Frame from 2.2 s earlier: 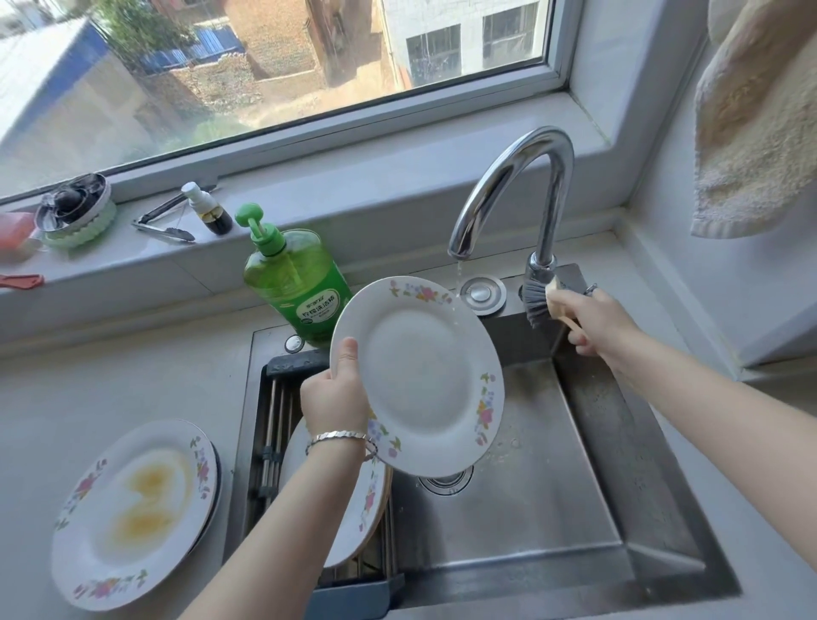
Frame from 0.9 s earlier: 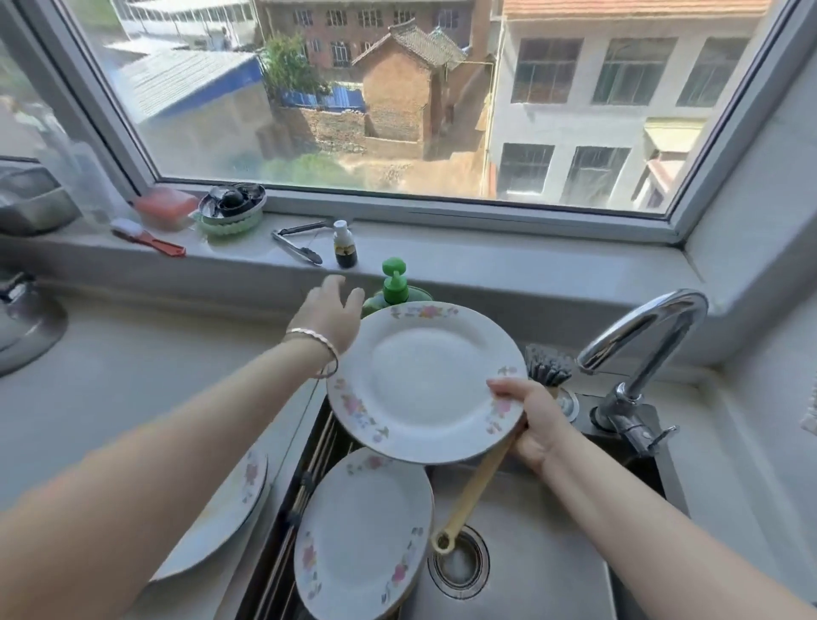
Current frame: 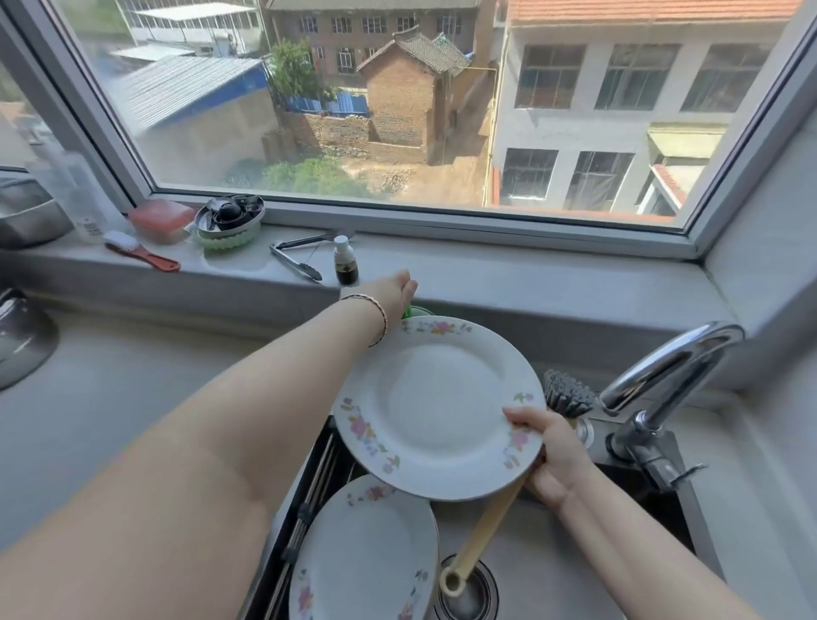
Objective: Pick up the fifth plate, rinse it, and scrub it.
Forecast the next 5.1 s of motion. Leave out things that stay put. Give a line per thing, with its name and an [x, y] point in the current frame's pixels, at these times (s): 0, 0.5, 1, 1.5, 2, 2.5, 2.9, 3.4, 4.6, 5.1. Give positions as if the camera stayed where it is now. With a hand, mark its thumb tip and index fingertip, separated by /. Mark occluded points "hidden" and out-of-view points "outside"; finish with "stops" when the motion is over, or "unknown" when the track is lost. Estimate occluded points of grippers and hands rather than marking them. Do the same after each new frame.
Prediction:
white floral plate: [438, 407] [444, 424] [435, 410] [454, 494] outside outside outside outside outside [477, 593]
long-handled dish brush: [513, 486] [513, 508] [501, 490] [552, 573] outside outside outside outside outside outside
left hand: [404, 276]/[397, 286] [389, 280]/[389, 282] [408, 282]/[405, 285] [384, 386]/[409, 425] [405, 512]/[426, 553] [428, 534]/[430, 608] [440, 545]/[432, 615] [448, 568]/outside [416, 529]/[390, 619] [402, 512]/[386, 608]
right hand: [493, 414]/[480, 402] [498, 435]/[489, 426] [486, 422]/[476, 415] [521, 487]/[501, 476] [569, 548]/[574, 493] outside/[459, 618] [530, 599]/[533, 529] [505, 588]/[500, 518] outside/[516, 589] outside/[560, 569]

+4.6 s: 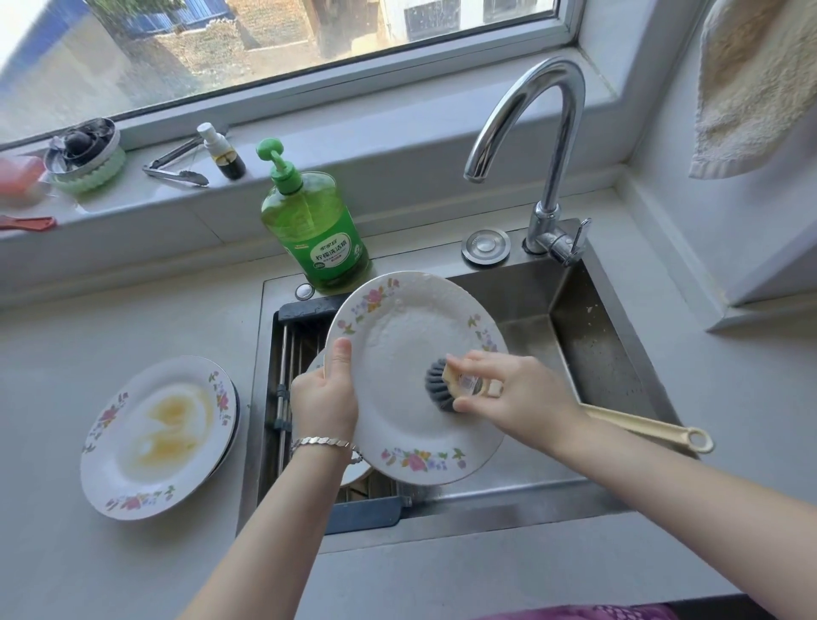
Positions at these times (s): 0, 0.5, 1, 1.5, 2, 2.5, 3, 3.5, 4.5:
white floral plate: [416, 378] [403, 358] [433, 330] [461, 435] [472, 421] [455, 406] [442, 379] [425, 364] [403, 344]
long-handled dish brush: [569, 410] [593, 407] [514, 416] [572, 382] [548, 375] [556, 358] [546, 377] [556, 334] [576, 417]
left hand: [344, 335]/[336, 395] [327, 326]/[329, 387] [347, 333]/[377, 360] [416, 327]/[424, 348] [425, 404]/[424, 392] [414, 399]/[416, 389] [409, 379]/[405, 376] [388, 379]/[387, 372] [368, 358]/[360, 355]
right hand: [452, 399]/[442, 353] [477, 374]/[478, 332] [485, 313]/[479, 336] [493, 359]/[469, 356] [440, 330]/[444, 296] [447, 310]/[450, 283] [435, 347]/[434, 308] [500, 308]/[508, 283] [461, 379]/[462, 347]

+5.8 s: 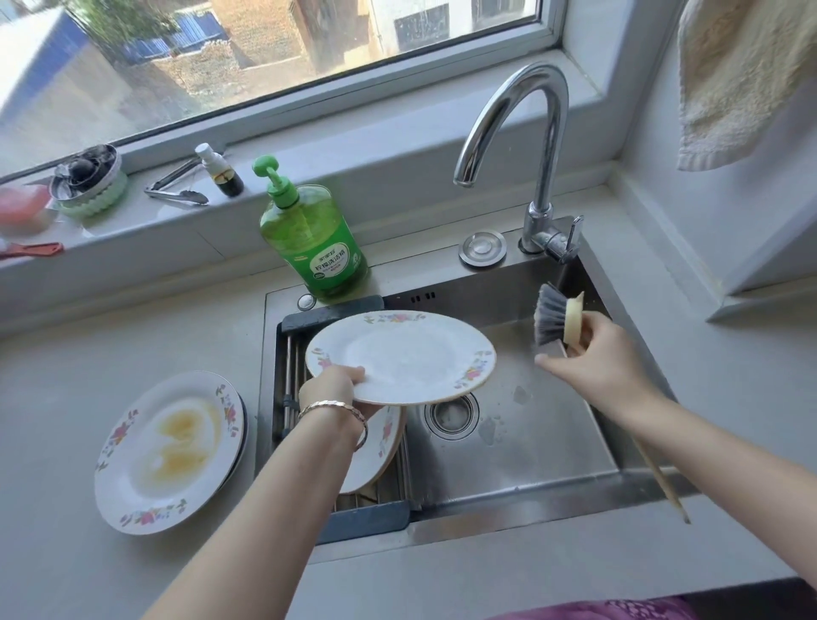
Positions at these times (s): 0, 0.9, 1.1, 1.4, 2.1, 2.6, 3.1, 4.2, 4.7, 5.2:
white floral plate: [401, 358] [501, 379] [516, 388] [475, 399] [450, 405] [447, 395] [433, 371] [458, 384] [441, 377] [431, 379]
long-handled dish brush: [610, 396] [543, 331] [541, 325] [535, 281] [556, 363] [504, 311] [498, 315] [575, 404] [537, 375] [571, 341]
left hand: [367, 377]/[354, 368] [449, 343]/[391, 303] [487, 400]/[460, 370] [472, 388]/[453, 384] [444, 370]/[425, 383] [449, 380]/[426, 370] [427, 367]/[409, 359] [379, 312]/[407, 341] [376, 321]/[385, 367] [380, 327]/[385, 364]
right hand: [535, 354]/[554, 334] [516, 353]/[534, 349] [511, 377]/[523, 355] [507, 321]/[515, 300] [436, 320]/[428, 287] [488, 286]/[495, 272] [496, 290]/[500, 281] [525, 330]/[488, 339] [418, 378]/[422, 340] [451, 309]/[459, 273]

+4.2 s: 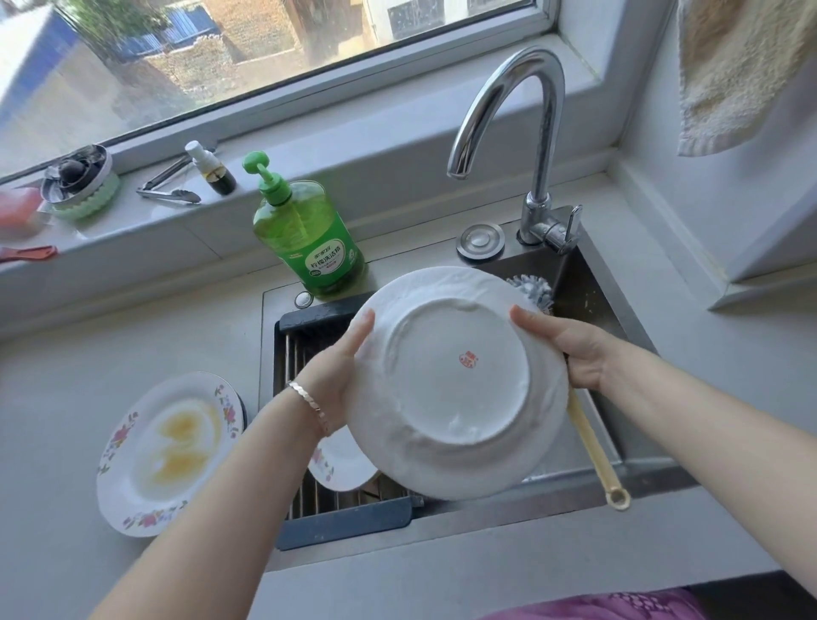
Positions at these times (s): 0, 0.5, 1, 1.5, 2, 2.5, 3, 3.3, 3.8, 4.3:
white floral plate: [456, 381] [438, 374] [429, 377] [420, 362] [399, 345] [402, 351] [416, 363] [425, 371] [381, 336] [376, 332]
long-handled dish brush: [574, 399] [536, 370] [570, 335] [529, 382] [581, 369] [574, 379] [593, 330] [507, 299] [579, 385] [581, 380]
left hand: [374, 309]/[404, 338] [371, 319]/[382, 365] [375, 325]/[381, 362] [362, 316]/[360, 361] [338, 308]/[328, 356] [344, 313]/[335, 363] [366, 321]/[369, 359] [372, 332]/[379, 357] [317, 311]/[319, 347] [307, 308]/[314, 341]
right hand: [522, 325]/[486, 334] [414, 376]/[418, 337] [448, 305]/[455, 268] [404, 400]/[396, 355] [457, 342]/[463, 303] [448, 367]/[450, 327] [473, 298]/[478, 293] [485, 294]/[489, 289] [462, 362]/[463, 332] [467, 341]/[473, 321]

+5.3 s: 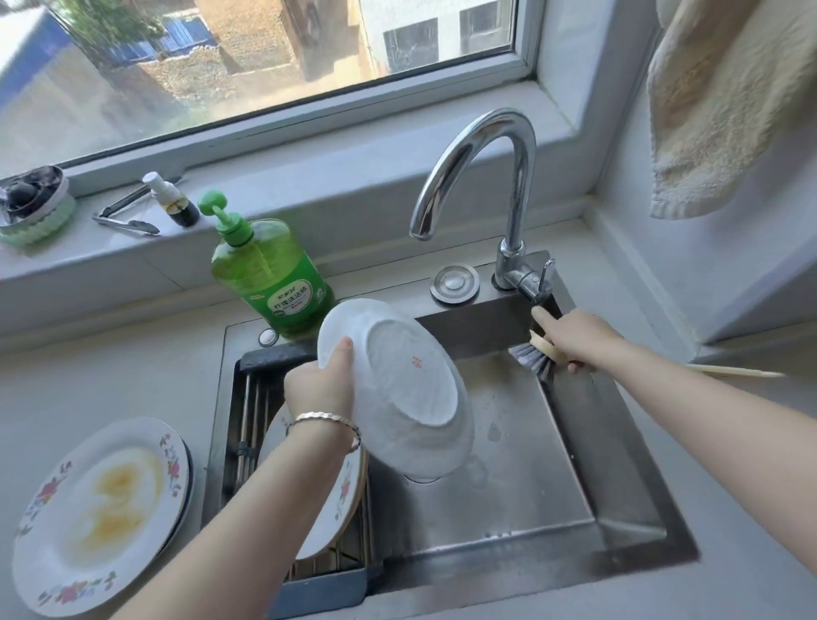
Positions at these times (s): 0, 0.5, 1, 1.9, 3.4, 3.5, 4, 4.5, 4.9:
white floral plate: [396, 387] [413, 364] [419, 356] [417, 361] [419, 377] [412, 372] [420, 381] [418, 364] [416, 364]
long-handled dish brush: [645, 364] [535, 283] [543, 287] [422, 303] [510, 327] [542, 319] [511, 323] [504, 348] [495, 367]
chrome faucet lever: [545, 277] [554, 257] [565, 267] [555, 277] stops
left hand: [347, 335]/[346, 371] [372, 309]/[372, 339] [379, 304]/[375, 334] [378, 305]/[366, 343] [383, 314]/[366, 359] [384, 322]/[369, 366] [391, 323]/[366, 370] [352, 287]/[366, 334] [346, 300]/[367, 349]
right hand: [534, 309]/[551, 352] [544, 246]/[552, 286] [558, 265]/[559, 295] [399, 302]/[428, 314] [397, 293]/[419, 296] [433, 275]/[449, 284] [399, 304]/[423, 309] [372, 358]/[384, 337] [372, 408]/[379, 386]

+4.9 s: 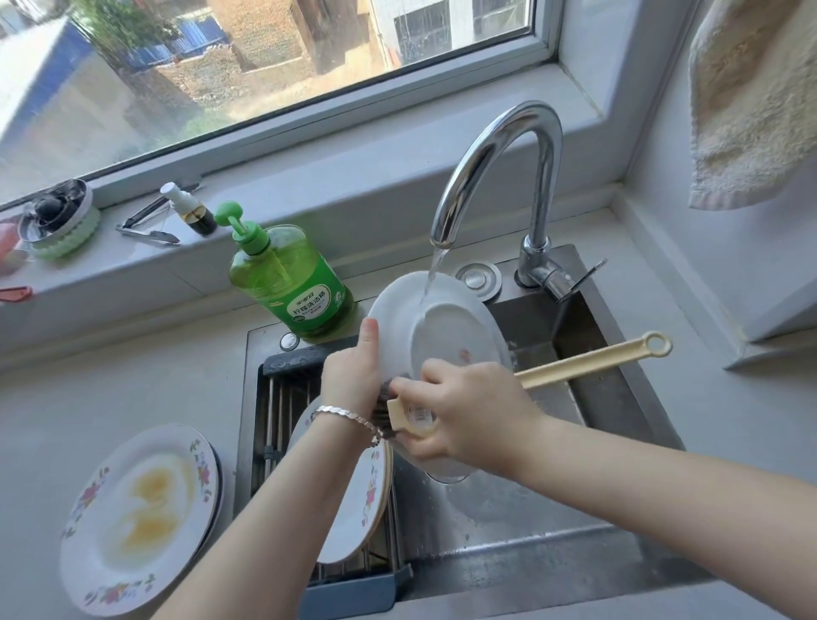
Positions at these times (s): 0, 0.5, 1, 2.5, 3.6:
white floral plate: [439, 375] [405, 343] [379, 314] [517, 373] [450, 398]
long-handled dish brush: [523, 380] [533, 374] [518, 422] [584, 420] [616, 373]
left hand: [365, 310]/[388, 359] [323, 299]/[350, 357] [287, 301]/[332, 341] [520, 373]/[499, 405] [361, 364]/[401, 381]
right hand: [396, 424]/[402, 399] [416, 408]/[417, 377] [399, 428]/[405, 396] [493, 352]/[521, 365] [490, 341]/[481, 304]

